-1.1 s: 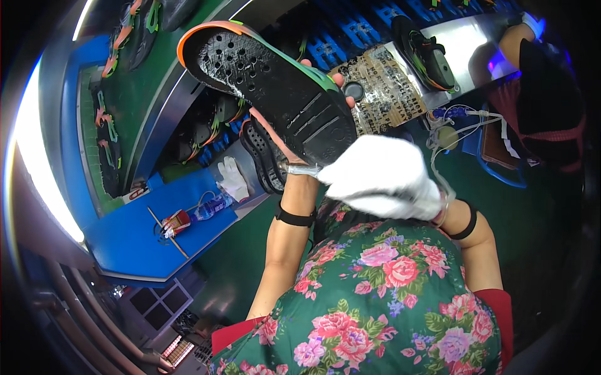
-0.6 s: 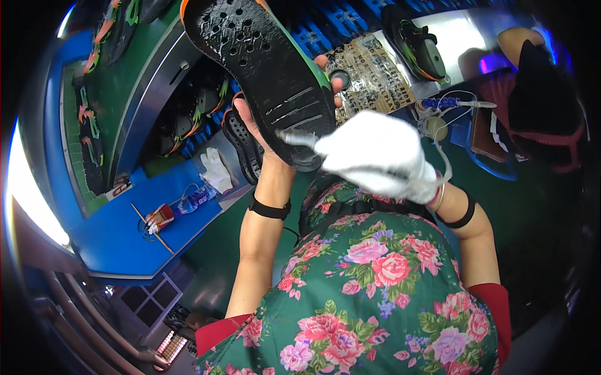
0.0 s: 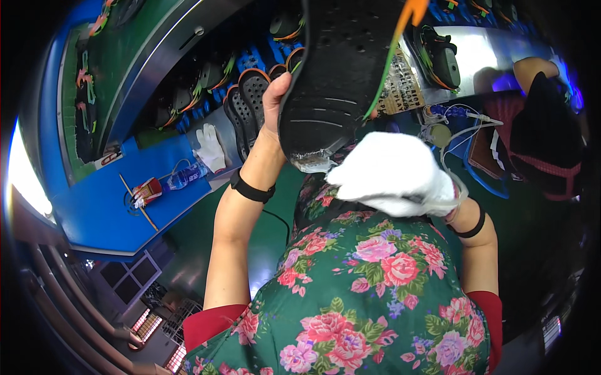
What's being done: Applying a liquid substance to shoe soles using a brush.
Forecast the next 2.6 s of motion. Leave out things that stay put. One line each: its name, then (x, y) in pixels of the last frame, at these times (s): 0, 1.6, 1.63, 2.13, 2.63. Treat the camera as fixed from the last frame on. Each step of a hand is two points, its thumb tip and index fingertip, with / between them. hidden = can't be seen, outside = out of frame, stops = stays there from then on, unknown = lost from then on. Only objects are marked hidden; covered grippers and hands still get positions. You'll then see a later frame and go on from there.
black shoe sole with orange and green trim: (338, 66) (224, 98) (215, 101) (125, 133) (101, 88)
glue brush with hose: (331, 167) (413, 119) (406, 117) (377, 107) (356, 115)
left hand: (274, 63)/(349, 58) (198, 126)/(242, 94) (192, 131)/(229, 100) (111, 195)/(142, 115) (94, 110)/(112, 84)
right hand: (353, 194)/(341, 190) (429, 129)/(436, 118) (426, 124)/(432, 112) (392, 107)/(387, 94) (369, 115)/(362, 102)

